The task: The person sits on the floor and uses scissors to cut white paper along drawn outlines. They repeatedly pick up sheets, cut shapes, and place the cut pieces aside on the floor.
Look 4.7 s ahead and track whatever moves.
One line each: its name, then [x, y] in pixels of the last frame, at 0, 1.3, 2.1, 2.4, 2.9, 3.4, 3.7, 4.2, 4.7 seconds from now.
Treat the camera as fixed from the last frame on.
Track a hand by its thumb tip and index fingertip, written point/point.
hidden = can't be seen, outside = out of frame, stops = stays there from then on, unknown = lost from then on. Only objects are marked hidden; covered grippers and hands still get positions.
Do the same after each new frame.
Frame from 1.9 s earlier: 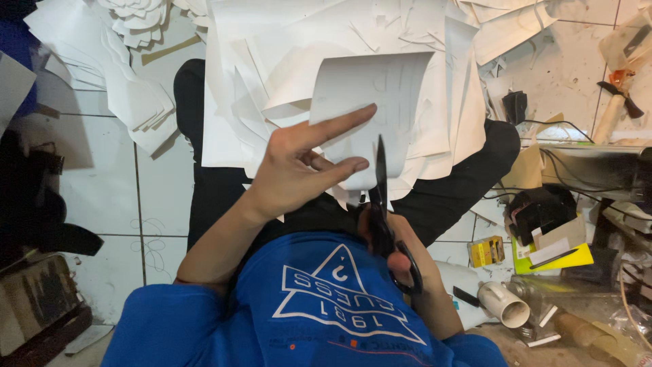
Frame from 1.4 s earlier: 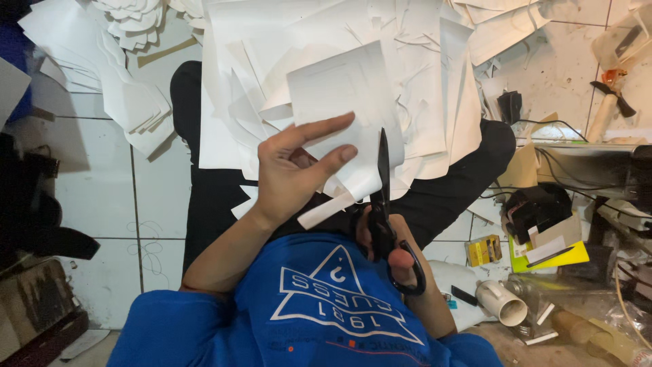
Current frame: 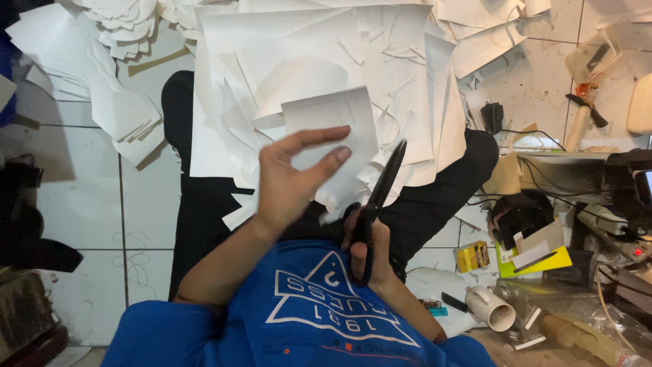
large black scissors: [371, 211] [378, 200] [451, 182] [493, 152] [431, 146] [424, 166] [414, 158] [413, 164] [416, 139]
white paper piece with drawn outline: [334, 143] [364, 151] [370, 184] [387, 176] [101, 133] [99, 83] [115, 74] stops
white paper piece with drawn outline: [295, 84] [295, 84] [295, 84] [295, 84] [295, 84] [295, 84] [295, 84] [317, 64] [347, 97]
left hand: [356, 161]/[348, 134] [362, 174]/[370, 135] [375, 208]/[368, 137] [352, 243]/[361, 227] [133, 129]/[97, 95] [149, 148]/[120, 146] [157, 81]/[148, 70] [295, 66]/[268, 91] [265, 48]/[329, 50]
right hand: [361, 263]/[348, 242] [369, 255]/[356, 243] [370, 207]/[400, 189] [419, 166]/[447, 163] [406, 154]/[401, 162] [401, 170]/[398, 178] [396, 177]/[403, 168] [394, 186]/[403, 175] [374, 181]/[396, 160]

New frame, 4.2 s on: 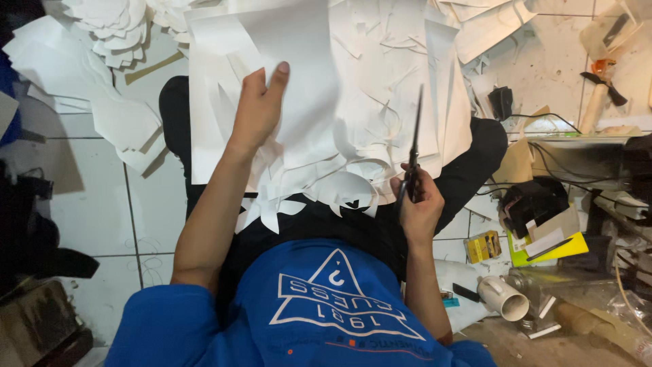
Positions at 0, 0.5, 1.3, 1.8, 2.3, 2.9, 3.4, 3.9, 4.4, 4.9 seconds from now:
large black scissors: [414, 161] [414, 138] [375, 208] [374, 199] [373, 199] [376, 196] [375, 202] [368, 201] [371, 199] [369, 210]
white paper piece with drawn outline: [293, 82] [328, 118] [300, 86] [308, 100] [308, 104] [313, 104] [311, 117] [321, 118] stops
left hand: [285, 68]/[259, 97] [249, 57]/[315, 54] [335, 153]/[318, 104] [341, 166]/[329, 118] [339, 167]/[327, 116] [341, 169]/[330, 116] [320, 142]/[315, 103] [321, 176]/[327, 141] [324, 177]/[335, 141] [304, 145]/[294, 80]
right hand: [395, 184]/[404, 172] [372, 183]/[394, 161] [374, 266]/[358, 211] [377, 259]/[355, 207] [379, 263]/[355, 221] [367, 255]/[361, 240] [367, 256]/[359, 236] [374, 263]/[350, 215] [377, 266]/[358, 226] [372, 264]/[372, 247]

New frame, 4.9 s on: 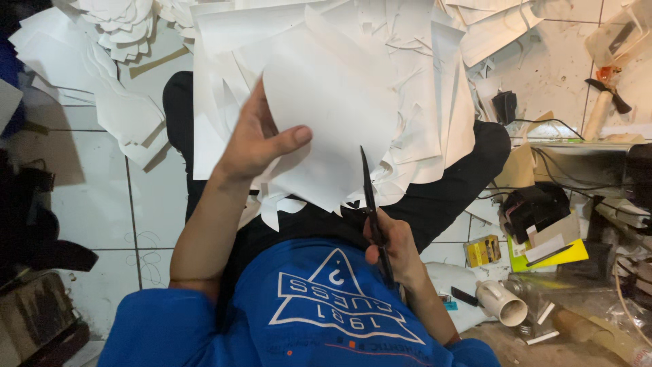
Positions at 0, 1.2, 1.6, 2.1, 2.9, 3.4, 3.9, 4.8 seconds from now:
large black scissors: [372, 209] [383, 209] [387, 205] [386, 215] [388, 203] [386, 207] [389, 205] [385, 197]
white paper piece with drawn outline: [331, 117] [351, 126] [357, 123] [339, 144] [349, 115] [344, 125] [349, 141] [345, 154]
left hand: [309, 140]/[301, 75] [334, 180]/[354, 154] [341, 185]/[361, 162] [332, 177]/[316, 91] [355, 192]/[361, 141] [356, 208]/[359, 155] [360, 217]/[368, 174] [315, 194]/[334, 146]
right hand: [374, 262]/[373, 246] [394, 272]/[373, 250] [402, 257]/[373, 230] [417, 256]/[381, 262] [380, 259]/[363, 232] [379, 268]/[358, 234] [374, 255]/[356, 223] [382, 248]/[363, 198]

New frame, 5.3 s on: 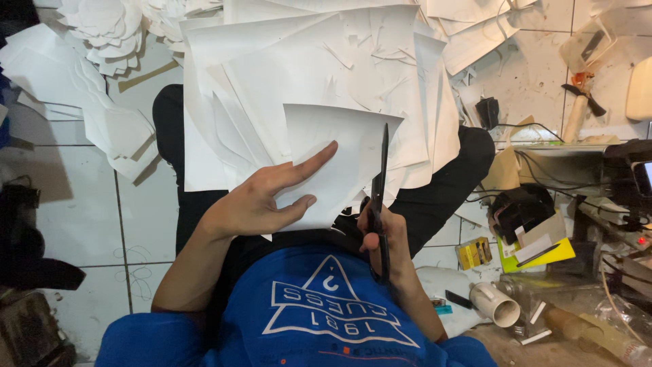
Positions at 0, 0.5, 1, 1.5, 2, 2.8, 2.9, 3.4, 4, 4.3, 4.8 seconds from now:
large black scissors: [378, 196] [381, 195] [455, 154] [402, 158] [357, 196] [358, 191] [360, 187] [361, 189] [369, 196] [367, 194] [355, 214]
white paper piece with drawn outline: [334, 163] [337, 171] [331, 170] [313, 130] [292, 121] [306, 132] [309, 134] [308, 132] [326, 153] [326, 151] [302, 132]
left hand: [311, 204]/[335, 157] [313, 211]/[337, 164] [278, 146]/[286, 135] [334, 155]/[311, 109] [335, 147]/[277, 87] [338, 158]/[291, 99] [346, 160]/[301, 100] [347, 163]/[296, 94] [360, 194]/[324, 127] [346, 190]/[331, 142] [307, 193]/[315, 146]
right hand: [367, 253]/[363, 239] [363, 246]/[363, 237] [379, 184]/[399, 176] [384, 194]/[379, 154] [349, 244]/[338, 197] [356, 255]/[343, 225] [354, 253]/[345, 228] [354, 258]/[347, 234] [375, 250]/[353, 218] [357, 243]/[349, 232] [362, 278]/[331, 220]

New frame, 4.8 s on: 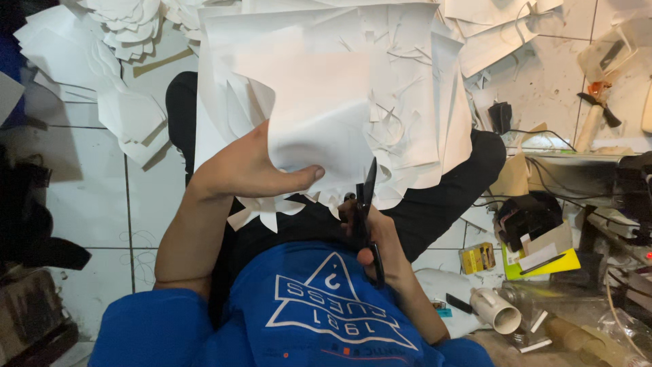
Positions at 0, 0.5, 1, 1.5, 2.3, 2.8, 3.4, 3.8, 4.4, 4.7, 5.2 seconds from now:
large black scissors: [364, 209] [364, 212] [367, 207] [372, 210] [366, 215] [367, 214] [371, 216] [378, 212] [390, 180] [381, 184] [371, 218]
white paper piece with drawn outline: [316, 122] [319, 129] [323, 136] [335, 138] [341, 141] [353, 141] [356, 142] [374, 153] [380, 140] [375, 127] [376, 136]
left hand: [318, 184]/[327, 137] [320, 183]/[327, 135] [317, 190]/[331, 139] [326, 202]/[337, 155] [332, 170]/[360, 115] [343, 178]/[369, 114] [338, 165]/[356, 109] [350, 184]/[376, 119] [368, 192]/[370, 119] [359, 173]/[351, 96] [354, 193]/[379, 129]
right hand: [368, 272]/[338, 214] [371, 276]/[343, 208] [369, 274]/[353, 243] [372, 273]/[358, 236] [384, 277]/[346, 238] [385, 276]/[365, 252] [400, 281]/[376, 275] [385, 275]/[349, 244] [383, 249]/[358, 225] [389, 262]/[365, 237] [397, 287]/[373, 262]

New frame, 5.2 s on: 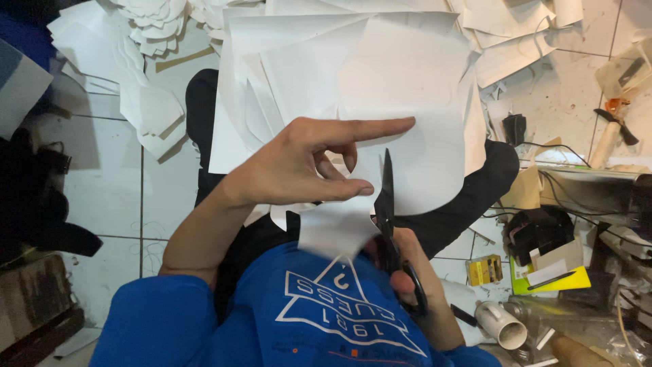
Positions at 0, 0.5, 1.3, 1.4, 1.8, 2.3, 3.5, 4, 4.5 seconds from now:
large black scissors: [385, 219] [388, 217] [393, 222] [393, 222] [388, 225] [388, 225] [393, 227] [400, 219] [382, 215]
white paper piece with drawn outline: [397, 138] [390, 122] [351, 111] [347, 111] [347, 105] [362, 112] [350, 135] [360, 148] [336, 123]
left hand: [372, 192]/[402, 130] [369, 174]/[394, 118] [377, 195]/[368, 136] [377, 196]/[369, 136] [376, 192]/[367, 128] [372, 194]/[388, 132] [358, 180]/[362, 144] [372, 191]/[371, 151] [357, 161]/[349, 138]
right hand: [410, 288]/[384, 264] [415, 286]/[389, 272] [418, 291]/[366, 254] [413, 291]/[366, 255] [395, 287]/[371, 264] [405, 292]/[380, 267] [419, 284]/[377, 264] [401, 270]/[372, 257] [370, 269]/[358, 247]

